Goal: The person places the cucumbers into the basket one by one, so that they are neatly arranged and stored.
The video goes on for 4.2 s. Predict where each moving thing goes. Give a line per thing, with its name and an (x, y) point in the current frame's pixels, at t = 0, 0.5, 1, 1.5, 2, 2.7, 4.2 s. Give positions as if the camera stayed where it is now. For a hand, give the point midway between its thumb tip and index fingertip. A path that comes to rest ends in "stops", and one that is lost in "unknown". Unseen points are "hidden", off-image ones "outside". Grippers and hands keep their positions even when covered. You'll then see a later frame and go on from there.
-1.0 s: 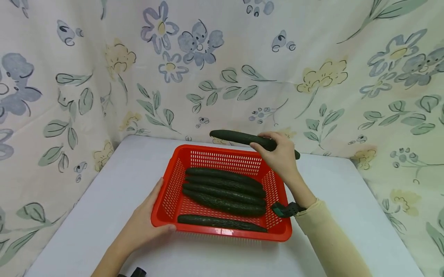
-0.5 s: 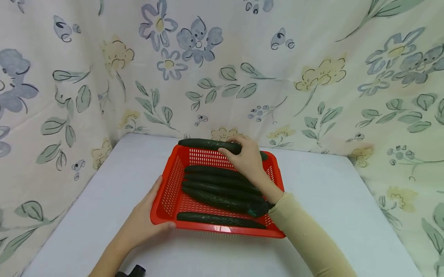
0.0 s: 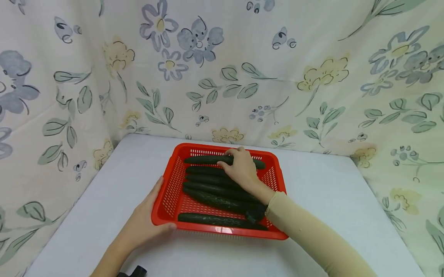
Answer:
dark green cucumber: (224, 161) (222, 166) (222, 168) (222, 166) (222, 169) (223, 164) (222, 170)
right hand: (220, 160) (217, 166) (216, 168) (218, 166) (216, 169) (218, 166) (219, 172)

